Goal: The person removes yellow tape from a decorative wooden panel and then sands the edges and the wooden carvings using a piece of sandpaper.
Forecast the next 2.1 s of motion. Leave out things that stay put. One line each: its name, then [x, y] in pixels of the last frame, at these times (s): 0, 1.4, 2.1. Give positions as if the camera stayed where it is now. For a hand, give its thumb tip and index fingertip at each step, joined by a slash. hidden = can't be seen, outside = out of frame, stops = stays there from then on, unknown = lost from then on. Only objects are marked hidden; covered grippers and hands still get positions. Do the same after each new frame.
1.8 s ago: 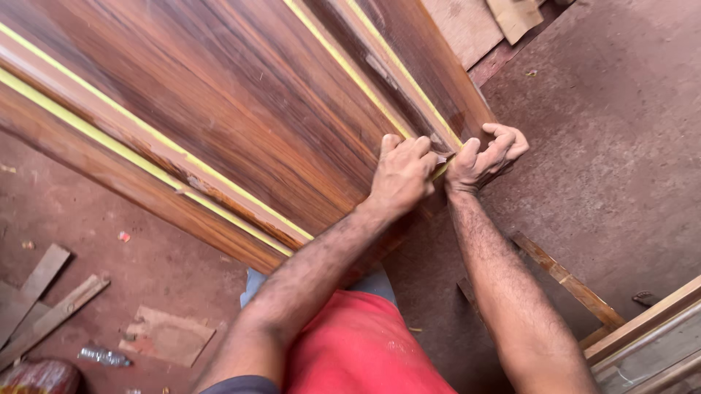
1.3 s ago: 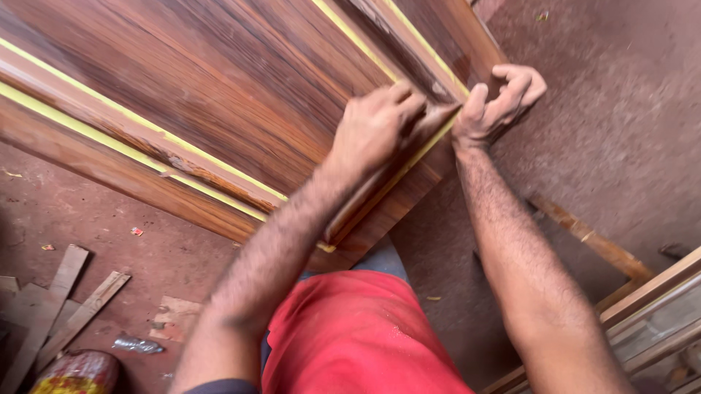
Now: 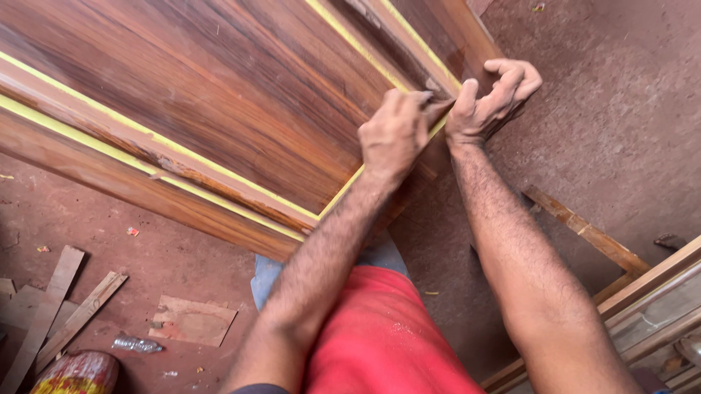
small dark folded piece of sandpaper: [425, 97] [410, 102] [386, 110]
left hand: [416, 109]/[416, 95] [424, 98]/[429, 109] [402, 113]/[405, 122]

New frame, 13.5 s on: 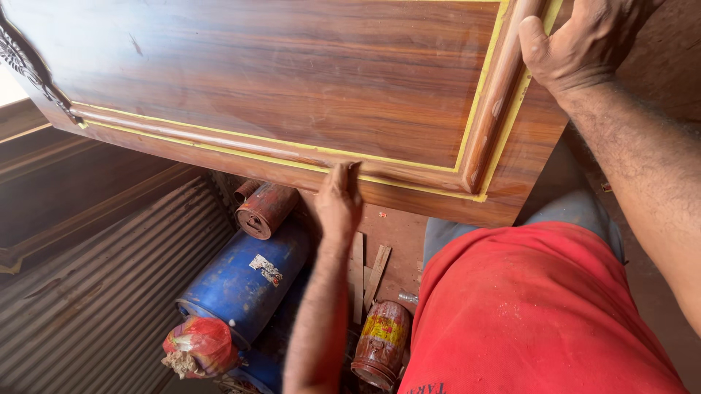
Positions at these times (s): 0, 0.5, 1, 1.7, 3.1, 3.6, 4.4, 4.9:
small dark folded piece of sandpaper: [354, 175] [385, 174] [397, 170] [421, 174] [420, 176] [450, 188] [454, 202] [457, 212]
left hand: [357, 168]/[357, 168] [394, 166]/[397, 182] [408, 168]/[409, 183] [453, 175]/[455, 178] [431, 167]/[435, 181] [446, 171]/[445, 184] [491, 198]/[483, 206] [446, 207]/[466, 211]
right hand: [548, 27]/outside [551, 25]/outside [543, 17]/outside [531, 40]/[543, 4] [529, 43]/[536, 9] [530, 49]/[534, 14] [523, 46]/[532, 14] [468, 208]/[443, 189]

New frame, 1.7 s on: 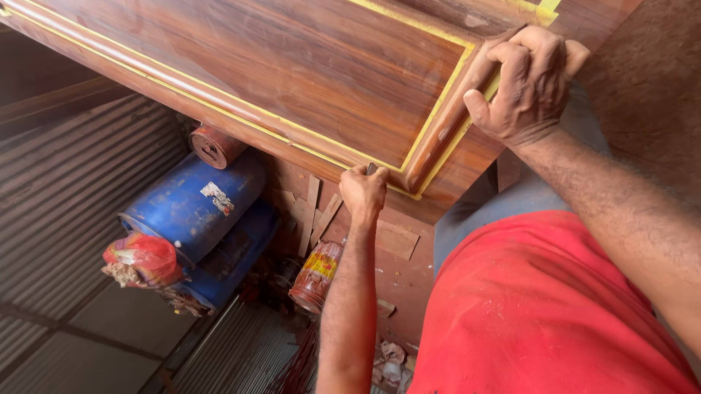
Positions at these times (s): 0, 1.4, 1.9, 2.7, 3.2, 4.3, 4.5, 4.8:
small dark folded piece of sandpaper: [371, 170] [369, 171] [394, 186] [392, 203] [390, 216] [391, 180] [395, 200] [449, 162]
left hand: [398, 177]/[399, 179] [380, 167]/[382, 178] [393, 171]/[391, 180] [419, 210]/[412, 213] [383, 208]/[399, 214] [394, 238]/[399, 236] [387, 229]/[393, 226] [390, 237]/[395, 237]
right hand: [482, 88]/[497, 63] [481, 88]/[492, 64] [481, 93]/[489, 68] [478, 87]/[489, 65] [398, 218]/[382, 198] [387, 176]/[386, 177] [404, 205]/[398, 204] [456, 163]/[450, 157]

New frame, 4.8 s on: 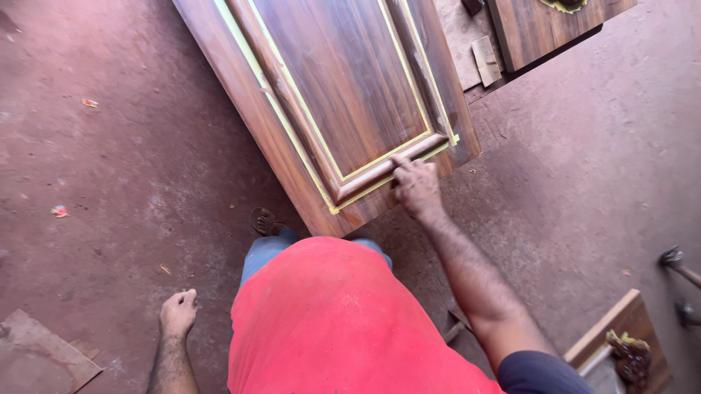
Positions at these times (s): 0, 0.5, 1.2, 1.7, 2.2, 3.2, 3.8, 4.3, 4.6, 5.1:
small dark folded piece of sandpaper: [395, 182] [408, 188] [437, 117] [433, 128] [435, 95] [439, 135] [434, 132] [453, 94] [438, 137] [432, 142]
left hand: [197, 284]/[196, 291] [255, 292]/[255, 293] [282, 273]/[277, 273] [295, 336]/[293, 341] [287, 307]/[284, 308] [299, 317]/[296, 319] [300, 309]/[299, 312] [298, 309]/[297, 312] [297, 301]/[294, 305] [261, 255]/[256, 257]
right hand: [401, 184]/[399, 178] [415, 188]/[416, 180] [437, 124]/[439, 118] [432, 122]/[445, 127] [433, 104]/[433, 107] [431, 119]/[440, 120] [431, 127]/[439, 126] [449, 102]/[452, 105] [437, 131]/[439, 132] [432, 137]/[433, 143]

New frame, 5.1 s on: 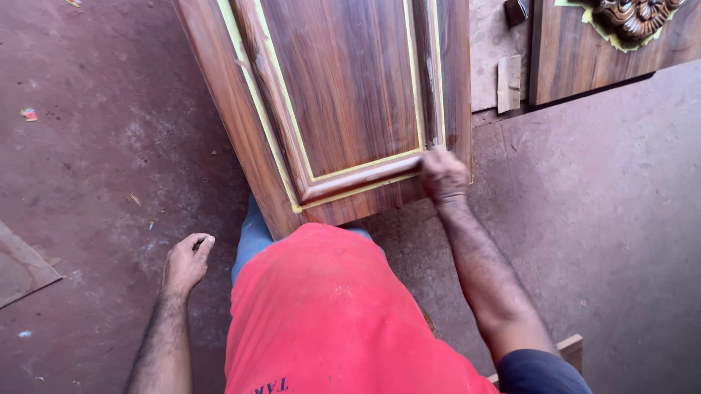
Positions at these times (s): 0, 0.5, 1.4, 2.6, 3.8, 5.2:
small dark folded piece of sandpaper: [422, 166] [368, 183] [423, 150] [413, 141] [434, 168] [453, 245]
left hand: [212, 239]/[208, 238] [355, 195]/[353, 180] [425, 158]/[426, 154] [420, 146]/[412, 151] [431, 173]/[428, 174] [445, 241]/[451, 233]
right hand: [423, 160]/[423, 167] [378, 178]/[376, 167] [456, 219]/[459, 207] [465, 229]/[465, 214] [468, 234]/[468, 220] [452, 243]/[451, 230]

